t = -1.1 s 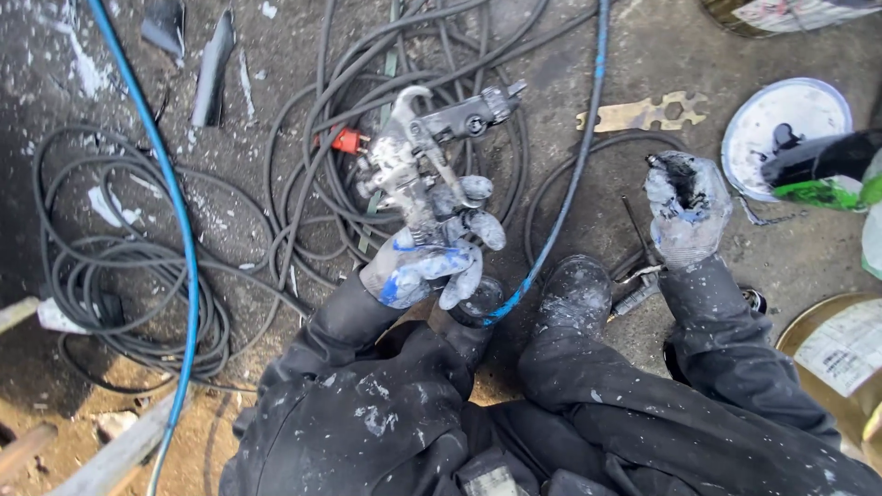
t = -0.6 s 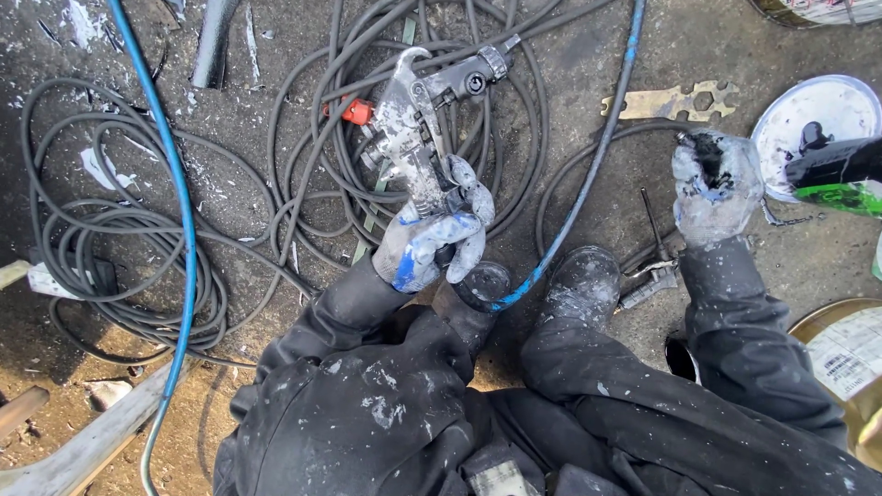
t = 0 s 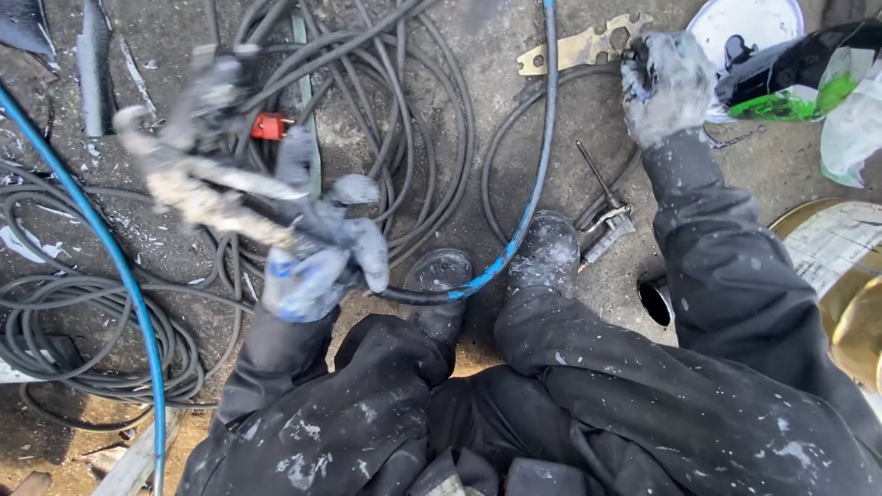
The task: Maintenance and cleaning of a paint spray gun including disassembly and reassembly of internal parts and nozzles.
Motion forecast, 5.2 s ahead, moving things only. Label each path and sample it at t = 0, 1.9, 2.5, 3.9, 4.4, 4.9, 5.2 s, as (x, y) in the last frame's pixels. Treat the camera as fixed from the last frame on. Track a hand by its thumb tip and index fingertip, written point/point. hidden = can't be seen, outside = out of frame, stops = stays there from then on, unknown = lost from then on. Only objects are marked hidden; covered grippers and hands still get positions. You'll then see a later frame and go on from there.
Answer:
silver paint spray gun: (186, 172) (257, 151) (272, 206) (309, 157) stops
long-nozzle air blow gun: (616, 218) (616, 218) (616, 218) (616, 218) (639, 217) (740, 228) (729, 218)
blue air hose with coupler: (513, 248) (501, 243) (551, 235) (556, 198) (498, 185) (426, 169) (427, 187)
left hand: (324, 250)/(340, 208) (306, 189)/(330, 136) (342, 218)/(359, 170) (463, 283)/(478, 239) unknown
right hand: (631, 64)/(639, 46) (550, 126)/(555, 144) (404, 278)/(386, 251) (411, 292)/(396, 242) (636, 222)/(662, 185) (800, 212)/(751, 209) (724, 202)/(746, 169)

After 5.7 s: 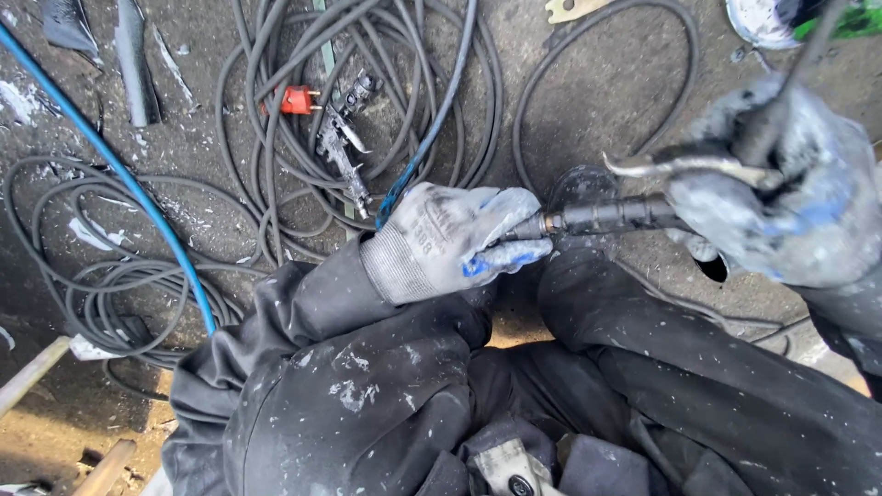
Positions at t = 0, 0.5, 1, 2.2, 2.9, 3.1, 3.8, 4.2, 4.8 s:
silver paint spray gun: (335, 131) (335, 131) (335, 131) (335, 131) (345, 136) (337, 125) (403, 91) (362, 96) (424, 98)
long-nozzle air blow gun: (751, 165) (670, 166) (689, 152) (639, 122) (646, 129) (675, 113) (704, 160) (658, 149) (534, 201)
blue air hose with coupler: (411, 172) (380, 181) (390, 174) (356, 200) (418, 275) (468, 255) (499, 247) (469, 262) (323, 182)
left hand: (536, 251)/(527, 205) (525, 250)/(507, 228) (483, 250)/(485, 193) (528, 274)/(498, 236) (338, 200)/(349, 190) (341, 165)/(360, 190) (401, 176)/(422, 184) (407, 184)/(421, 195) (444, 193)/(449, 186)
right hand: (718, 135)/(715, 173) (611, 211)/(618, 177) (667, 147)/(655, 133) (641, 127)/(613, 125) (667, 158)/(631, 126) (643, 138)/(631, 126) (650, 189)/(663, 213) (596, 193)/(597, 213) (762, 166)/(721, 165)

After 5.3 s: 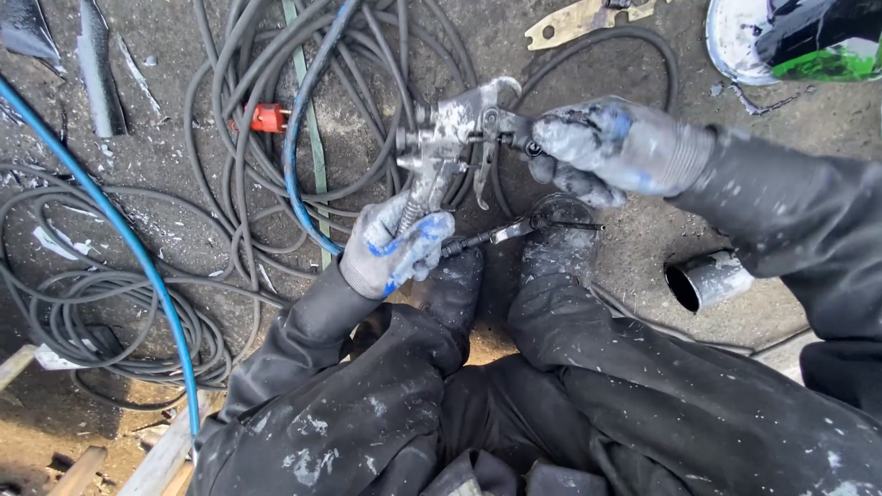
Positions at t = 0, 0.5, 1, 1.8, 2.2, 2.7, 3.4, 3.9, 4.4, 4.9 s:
silver paint spray gun: (448, 135) (474, 165) (483, 106) (472, 111) (482, 115) (440, 112) (395, 95) (390, 92) (283, 101) (226, 84)
long-nozzle air blow gun: (517, 229) (517, 229) (517, 229) (517, 229) (517, 229) (517, 229) (517, 229) (517, 229) (517, 229) (522, 212)
blue air hose with coupler: (300, 214) (300, 214) (300, 214) (300, 214) (300, 214) (300, 214) (300, 214) (300, 214) (300, 214) (346, 310)
small black air cap: (540, 142) hidden hidden hidden (578, 123) (602, 110) (629, 95) stops
left hand: (437, 231)/(442, 223) (404, 242)/(432, 225) (426, 184)/(474, 196) (450, 212)/(460, 204) (456, 214)/(463, 217) (436, 197)/(446, 191) (405, 183)/(423, 198) (408, 191)/(421, 197) (358, 206)/(339, 142) (282, 134)/(305, 112)
right hand: (564, 145)/(542, 165) (565, 203)/(538, 182) (546, 146)/(553, 72) (612, 102)/(550, 118) (581, 141)/(572, 105) (610, 110)/(627, 104) (629, 66)/(627, 38) (607, 49)/(617, 17) (625, 183)/(626, 124) (557, 190)/(542, 174)

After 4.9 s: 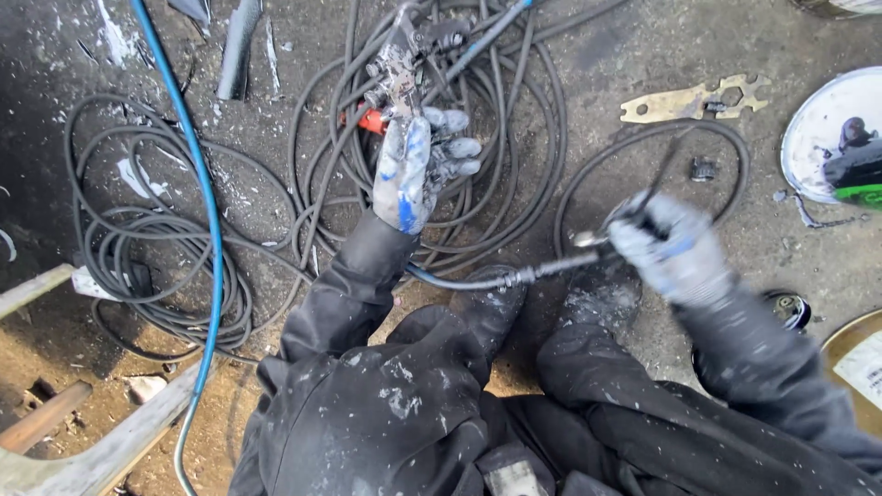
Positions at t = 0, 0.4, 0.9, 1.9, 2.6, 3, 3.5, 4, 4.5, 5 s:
silver paint spray gun: (400, 66) (378, 52) (460, 138) outside outside (463, 46) (450, 118) (449, 135) (457, 159) (462, 157)
long-nozzle air blow gun: (620, 234) (589, 179) (705, 115) (672, 70) (685, 68) (754, 136) (784, 231) (762, 270) (756, 276) (742, 278)
blue air hose with coupler: (441, 282) (438, 282) (500, 295) (499, 259) (513, 262) (517, 282) (529, 294) (513, 300) (504, 299) (505, 296)
left hand: (408, 121)/(434, 108) (403, 99)/(432, 92) (478, 208)/(486, 189) (440, 73)/(417, 28) (483, 82)/(469, 35) (466, 112)/(503, 99) (469, 194)/(501, 152) (474, 215)/(488, 185) (462, 197)/(495, 189) (483, 210)/(507, 181)
right hand: (639, 228)/(631, 211) (630, 99)/(599, 99) (747, 117)/(666, 62) (688, 58)/(622, 86) (686, 49)/(631, 84) (768, 132)/(717, 102) (765, 243)/(705, 194) (737, 301)/(696, 252) (738, 301)/(697, 257) (689, 312)/(687, 258)

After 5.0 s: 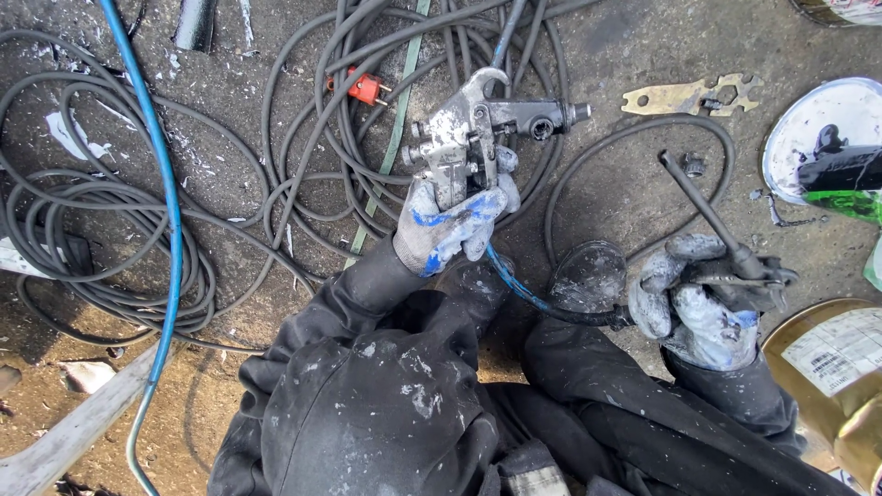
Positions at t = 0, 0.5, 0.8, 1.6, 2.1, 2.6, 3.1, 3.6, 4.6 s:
silver paint spray gun: (459, 131) (456, 103) (462, 47) (465, 51) (464, 50) (470, 64) (444, 75) (450, 112) (450, 110)
long-nozzle air blow gun: (747, 273) (712, 251) (699, 186) (678, 139) (677, 140) (674, 144) (689, 181) (729, 233) (671, 231)
blue air hose with coupler: (517, 285) (517, 276) (513, 263) (518, 251) (515, 246) (521, 243) (525, 255) (528, 266) (562, 256)
left hand: (479, 191)/(505, 161) (479, 164)/(503, 151) (422, 103)/(492, 71) (487, 104)/(481, 55) (471, 110)/(469, 59) (455, 105)/(465, 71) (444, 130)/(484, 93) (485, 184)/(493, 142) (501, 178)/(522, 143)
right hand: (686, 304)/(688, 250) (731, 241)/(662, 221) (660, 191)/(670, 151) (642, 154)/(651, 140) (642, 154)/(655, 144) (638, 161)/(642, 146) (652, 197)/(642, 163) (702, 256)/(665, 222) (636, 258)/(653, 242)

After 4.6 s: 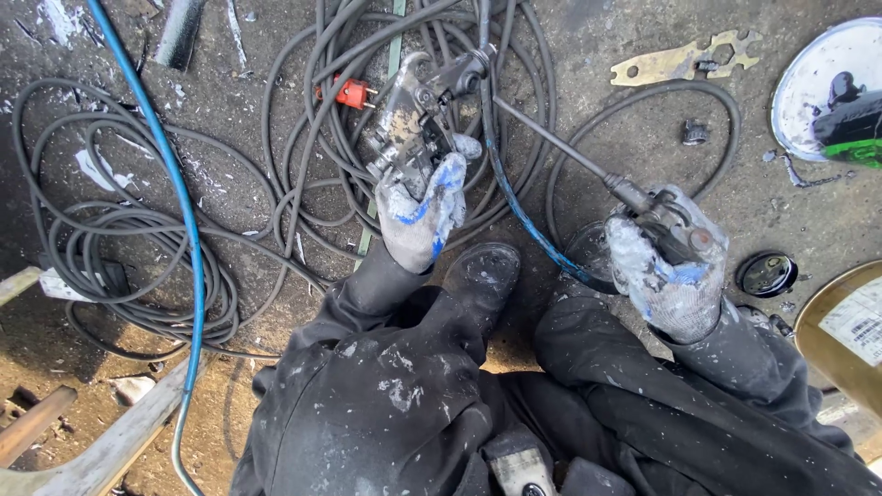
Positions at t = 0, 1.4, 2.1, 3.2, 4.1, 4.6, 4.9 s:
silver paint spray gun: (411, 113) (404, 113) (426, 132) (433, 134) (442, 138) (457, 143) (454, 141)
long-nozzle air blow gun: (659, 214) (637, 240) (703, 262) (737, 269) (750, 258) (751, 269) (750, 270)
blue air hose with coupler: (549, 248) (567, 193) (560, 223) (566, 233) (566, 242) stops
left hand: (470, 176)/(489, 138) (457, 154)/(461, 83) (452, 161)/(447, 73) (449, 182)/(486, 165) (461, 189)/(493, 166) (463, 190)/(496, 178) (468, 192)/(493, 170)
right hand: (624, 244)/(640, 226) (599, 234)/(621, 226) (685, 281)/(684, 231) (698, 291)/(709, 237) (710, 276)/(713, 240) (721, 302)/(713, 243) (719, 297)/(693, 244)

